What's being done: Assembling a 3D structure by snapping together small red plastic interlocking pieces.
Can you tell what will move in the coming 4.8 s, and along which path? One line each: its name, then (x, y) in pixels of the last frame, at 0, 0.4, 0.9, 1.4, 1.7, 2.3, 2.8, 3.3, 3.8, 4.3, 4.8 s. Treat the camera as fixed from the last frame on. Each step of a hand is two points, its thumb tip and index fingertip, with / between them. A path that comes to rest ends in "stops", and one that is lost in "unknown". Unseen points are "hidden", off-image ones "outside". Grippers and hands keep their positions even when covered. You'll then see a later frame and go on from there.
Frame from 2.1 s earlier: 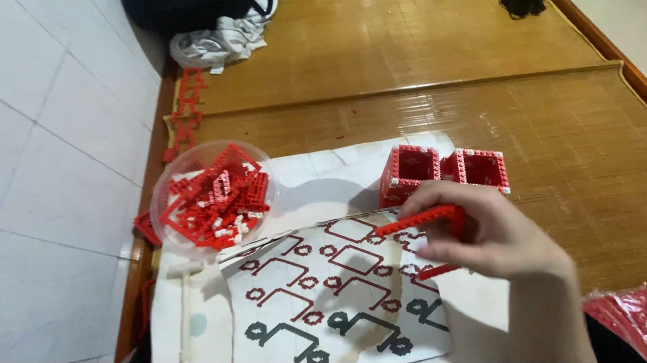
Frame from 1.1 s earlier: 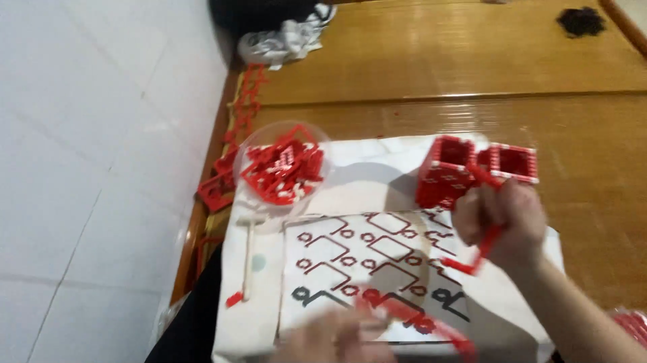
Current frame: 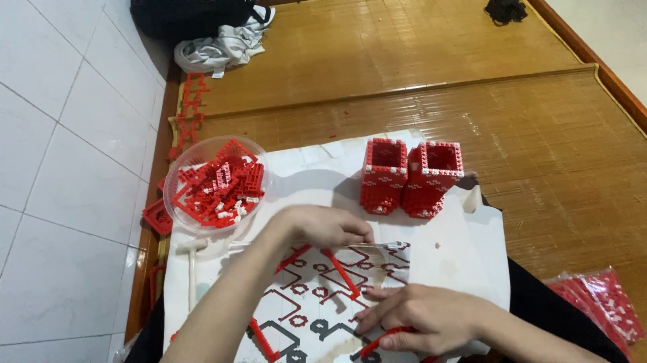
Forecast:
small red U-shaped brick strip: (396, 334) (427, 311) (417, 283) (448, 286) (492, 281) (354, 236) (346, 201) (358, 206) (334, 194) (330, 199) (364, 172)
red L-shaped brick strip: hidden hidden (312, 216) (314, 248) (304, 237) stops
printed instruction booklet: (323, 302) (333, 301) (341, 293) stops
short red brick: hidden hidden hidden hidden hidden hidden hidden (318, 207) (303, 196) stops
small red brick cluster: (174, 337) (174, 337) (174, 337) (174, 337) (204, 312) (267, 262) (322, 217) (302, 207) (328, 214) (325, 211) (321, 204)
left hand: (363, 244)/(363, 256) (310, 243)/(317, 255) (316, 223)/(304, 204) (311, 254)/(316, 242) (223, 288)/(229, 270) (289, 272)/(287, 256) (322, 212)/(316, 209) (313, 212)/(301, 203) (319, 215)/(322, 205) (315, 208)/(316, 204) (317, 205)/(320, 203)
right hand: (380, 346)/(384, 345) (391, 321)/(374, 324) (395, 295)/(389, 306) (422, 286)/(421, 289) (468, 244)/(450, 242) (332, 203)/(318, 200) (328, 219)/(327, 203) (335, 206)/(326, 185) (331, 216)/(330, 201) (333, 207)/(333, 197) (334, 201)/(329, 198)

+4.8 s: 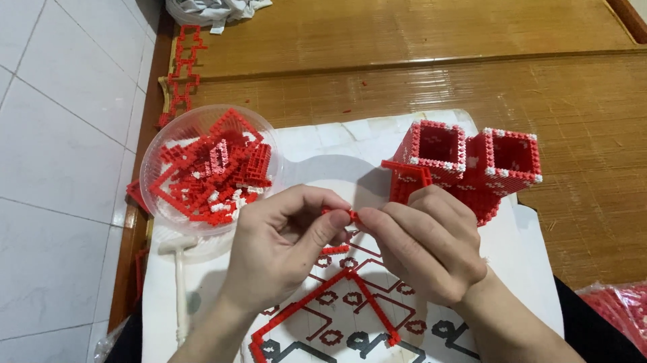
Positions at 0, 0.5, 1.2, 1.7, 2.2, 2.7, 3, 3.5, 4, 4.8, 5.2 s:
small red U-shaped brick strip: (423, 176) (388, 193) (425, 165) (407, 222) (392, 272) (392, 275) (390, 274) (382, 245) (402, 250) (409, 253) (404, 260)
small red brick cluster: (351, 215) (363, 237) (360, 265) (369, 244) (350, 237) (353, 237) (353, 235) (340, 215) (343, 214) (348, 211) (330, 218)
left hand: (347, 218)/(349, 212) (345, 238)/(354, 233) (342, 260)/(344, 252) (337, 247)/(353, 226) (348, 250)/(353, 225) (341, 249)/(348, 230) (338, 245)/(346, 227) (340, 219)/(340, 213) (327, 221)/(330, 217) (341, 217)/(343, 205) (343, 227)/(342, 204)
right hand: (372, 215)/(366, 211) (376, 237)/(385, 225) (399, 250)/(396, 241) (379, 248)/(389, 221) (364, 250)/(371, 223) (360, 248)/(366, 225) (358, 244)/(362, 225) (351, 231)/(353, 207) (361, 214)/(354, 209) (374, 211)/(374, 211) (372, 219)/(367, 220)

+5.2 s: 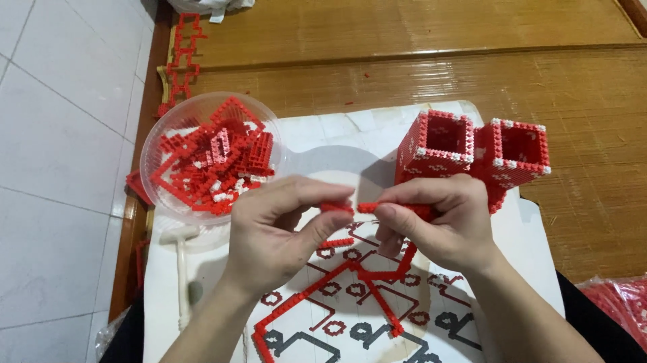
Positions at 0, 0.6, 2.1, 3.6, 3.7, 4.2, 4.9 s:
small red U-shaped brick strip: (410, 250) (403, 253) (398, 237) (400, 225) (397, 227) (395, 237) (395, 237)
pair of red and white brick towers: (471, 156) (471, 156) (471, 156) (471, 156) (469, 170) (466, 162) (462, 116)
small red brick cluster: (336, 207) (334, 213) (343, 234) hidden hidden hidden hidden
left hand: (349, 217)/(348, 193) (349, 226)/(343, 199) (357, 247)/(354, 233) (352, 190)/(346, 189) (344, 191)/(341, 189) (422, 195)/(430, 96) (384, 178)/(354, 81)
right hand: (378, 209)/(373, 210) (374, 212)/(370, 217) (385, 228)/(381, 220) (445, 163)/(504, 78) (460, 176)/(529, 60) (482, 182)/(510, 106) (541, 159)/(605, 59)

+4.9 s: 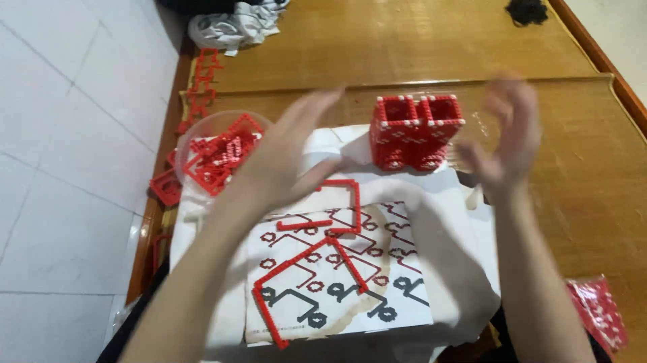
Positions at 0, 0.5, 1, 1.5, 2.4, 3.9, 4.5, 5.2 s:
small red U-shaped brick strip: (357, 205) (364, 216) (392, 213) (372, 195) (353, 161) (366, 180) (354, 202) hidden
printed instruction booklet: (337, 270) (337, 270) (337, 270) (337, 270) (337, 270) (337, 270) (337, 270) (345, 256)
small white mallet: (199, 224) (194, 237) (333, 177) (326, 166) (311, 171) (351, 175) (287, 206) (300, 185)
left hand: (346, 161)/(328, 100) (189, 274)/(184, 258) (327, 190)/(325, 185) (306, 191)/(304, 193) (303, 189)/(296, 191) (327, 192)/(321, 197) (258, 230)/(262, 231) (332, 204)/(329, 203)
right hand: (441, 149)/(474, 90) (345, 203)/(341, 171) (385, 186)/(380, 180) (358, 171)/(358, 165) (347, 206)/(361, 190) (354, 213)/(373, 164) (335, 167)/(327, 147) unknown

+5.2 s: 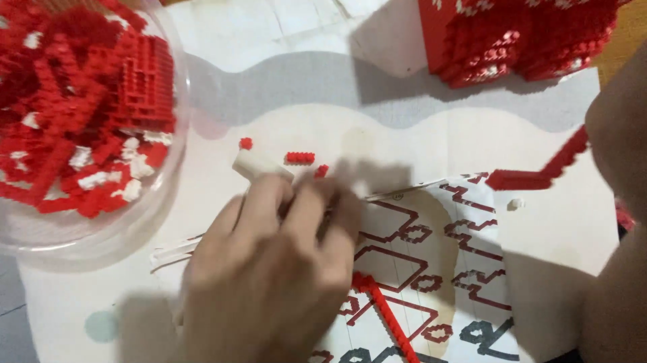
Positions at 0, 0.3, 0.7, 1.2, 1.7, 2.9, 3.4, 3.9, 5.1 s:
small red U-shaped brick strip: hidden hidden hidden (486, 120) (551, 205) (504, 275) (510, 277) (517, 284) (546, 190)
printed instruction booklet: (374, 287) (377, 290) (375, 284) (361, 290) (350, 309) stops
short red brick: (300, 157) (300, 157) (300, 157) (300, 157) hidden (354, 235) (357, 220) (361, 219) hidden
left hand: (342, 208)/(334, 201) (352, 220)/(341, 224) (335, 214)/(366, 207) (328, 227)/(338, 232) (341, 207)/(324, 169) (350, 262)/(343, 256) (352, 252)/(361, 218) (351, 241)/(357, 215) (316, 210)/(365, 199)

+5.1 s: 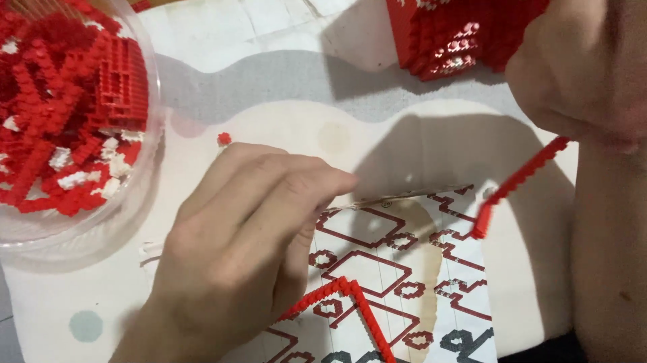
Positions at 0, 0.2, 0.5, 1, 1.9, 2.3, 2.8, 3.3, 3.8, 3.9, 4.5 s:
small red U-shaped brick strip: (531, 169) (536, 175) (514, 146) (502, 184) (537, 347) (638, 327) outside (524, 356) (477, 284) (475, 276) (322, 268)
notched red rectangular brick frame: outside outside outside outside outside outside outside outside (179, 197) (199, 219) (175, 260)
left hand: (296, 191)/(344, 179) (306, 202)/(345, 180) (296, 195)/(345, 184) (304, 211)/(327, 200) (120, 167)/(148, 163) (124, 150)/(155, 145) outside outside (87, 113)/(89, 71) (109, 136)/(103, 83) (47, 96)/(91, 81)
right hand: (645, 103)/(630, 123) (606, 93)/(532, 102) (461, 114)/(436, 103) (405, 133)/(419, 133) outside/(525, 138) outside unknown

